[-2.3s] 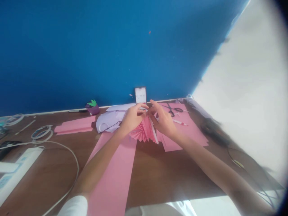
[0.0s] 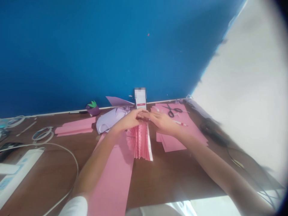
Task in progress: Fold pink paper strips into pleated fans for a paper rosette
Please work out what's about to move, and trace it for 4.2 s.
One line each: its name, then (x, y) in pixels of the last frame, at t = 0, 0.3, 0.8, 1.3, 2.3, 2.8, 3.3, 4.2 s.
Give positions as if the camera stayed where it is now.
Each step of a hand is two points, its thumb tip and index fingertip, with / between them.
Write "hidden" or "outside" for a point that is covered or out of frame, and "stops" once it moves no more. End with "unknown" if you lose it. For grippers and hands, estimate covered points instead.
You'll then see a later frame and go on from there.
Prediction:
pink pleated paper fan: (140, 140) (137, 141) (137, 138) (141, 139) (141, 126) (143, 130) (136, 120) (136, 116)
white tape backing strip: (149, 143) (148, 142) (147, 139) (152, 139) (149, 125) (154, 133) (166, 97) (167, 97)
left hand: (143, 123)/(151, 113) (143, 122)/(151, 113) (145, 120)/(151, 115) (147, 118)/(151, 114) (140, 110)/(139, 109) (145, 114)/(144, 110) (131, 107)/(128, 105) (128, 105)/(126, 104)
right hand: (154, 121)/(141, 115) (152, 121)/(140, 116) (153, 119)/(144, 114) (151, 118)/(145, 113) (153, 115)/(147, 112) (151, 116)/(147, 117) (164, 106)/(161, 106) (170, 100)/(166, 98)

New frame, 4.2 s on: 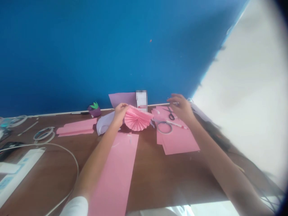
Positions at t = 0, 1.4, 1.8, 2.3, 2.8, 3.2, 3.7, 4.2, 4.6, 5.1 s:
pink pleated paper fan: (138, 118) (150, 110) (151, 112) (148, 111) (148, 106) (148, 107) (148, 111) (148, 109) (149, 111) (153, 112)
left hand: (130, 107)/(128, 106) (145, 118)/(138, 96) (143, 113)/(143, 106) (139, 107)/(137, 103) (140, 108)/(134, 98) (141, 108)/(134, 99) (139, 106)/(136, 103) (140, 108)/(137, 102) (143, 110)/(140, 105) (143, 110)/(140, 109)
right hand: (171, 103)/(168, 101) (162, 107)/(164, 107) (162, 107)/(163, 106) (159, 111)/(156, 107) (158, 108)/(161, 103) (161, 107)/(165, 96) (160, 107)/(159, 104) (160, 108)/(159, 104) (161, 108)/(161, 102) (166, 106)/(169, 106)

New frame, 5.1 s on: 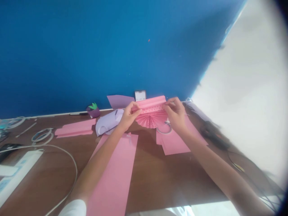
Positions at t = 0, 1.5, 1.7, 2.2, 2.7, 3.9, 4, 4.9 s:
pink pleated paper fan: (151, 112) (151, 107) (152, 106) (147, 109) (148, 113) (145, 114) (145, 113) (145, 116)
left hand: (141, 110)/(138, 110) (144, 117)/(141, 107) (140, 109)/(140, 108) (138, 107)/(136, 106) (138, 110)/(137, 104) (135, 104)/(136, 105) (135, 105)/(136, 105) (137, 108)/(134, 100)
right hand: (165, 106)/(168, 106) (162, 108)/(160, 105) (163, 106)/(160, 106) (158, 109)/(159, 109) (163, 109)/(159, 103) (157, 111)/(154, 105) (157, 111)/(156, 102) (157, 110)/(156, 110)

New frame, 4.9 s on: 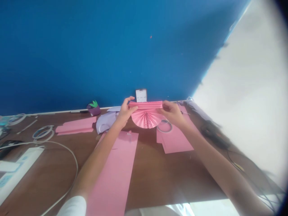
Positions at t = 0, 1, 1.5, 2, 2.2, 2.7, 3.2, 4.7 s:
pink pleated paper fan: (146, 114) (150, 117) (149, 118) (149, 116) (151, 117) (152, 117) (151, 117) (156, 119)
left hand: (138, 107)/(134, 98) (143, 118)/(148, 114) (148, 116)/(150, 112) (147, 111)/(149, 109) (150, 114)/(149, 110) (150, 114)/(151, 114) (148, 112)/(148, 112) (147, 118)/(148, 119)

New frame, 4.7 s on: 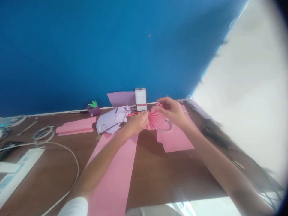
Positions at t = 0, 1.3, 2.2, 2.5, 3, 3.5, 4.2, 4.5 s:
pink pleated paper fan: (156, 118) (143, 115) (140, 119) (142, 124) (147, 127) stops
left hand: (147, 117)/(148, 119) (138, 105)/(133, 97) (137, 107)/(137, 102) (140, 113)/(142, 105) (147, 118)/(149, 107) (145, 113)/(143, 111) (147, 114)/(150, 109) (147, 115)/(149, 112)
right hand: (157, 107)/(158, 103) (153, 116)/(160, 115) (156, 119)/(156, 119) (154, 116)/(155, 116) (154, 114)/(149, 109) (154, 113)/(150, 109) (154, 115)/(149, 114) (154, 117)/(149, 116)

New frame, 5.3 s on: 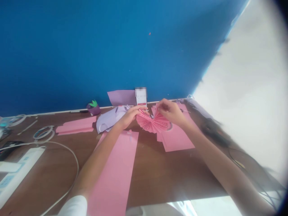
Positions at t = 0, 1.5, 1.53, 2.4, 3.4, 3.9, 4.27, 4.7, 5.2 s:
pink pleated paper fan: (153, 121) (154, 123) (155, 125) (157, 123) (158, 122) (156, 122) stops
left hand: (141, 112)/(148, 110) (151, 118)/(154, 112) (151, 118)/(154, 112) (148, 127)/(152, 126) (151, 129)/(154, 123) (148, 119)/(150, 120) (149, 117)/(154, 109) (150, 117)/(155, 110) (151, 118)/(153, 116)
right hand: (162, 110)/(158, 110) (156, 112)/(155, 111) (156, 111)/(155, 110) (160, 108)/(160, 106) (160, 108)/(159, 107) (159, 109)/(157, 108) (157, 111)/(155, 111) (157, 111)/(155, 111) (155, 114)/(153, 113)

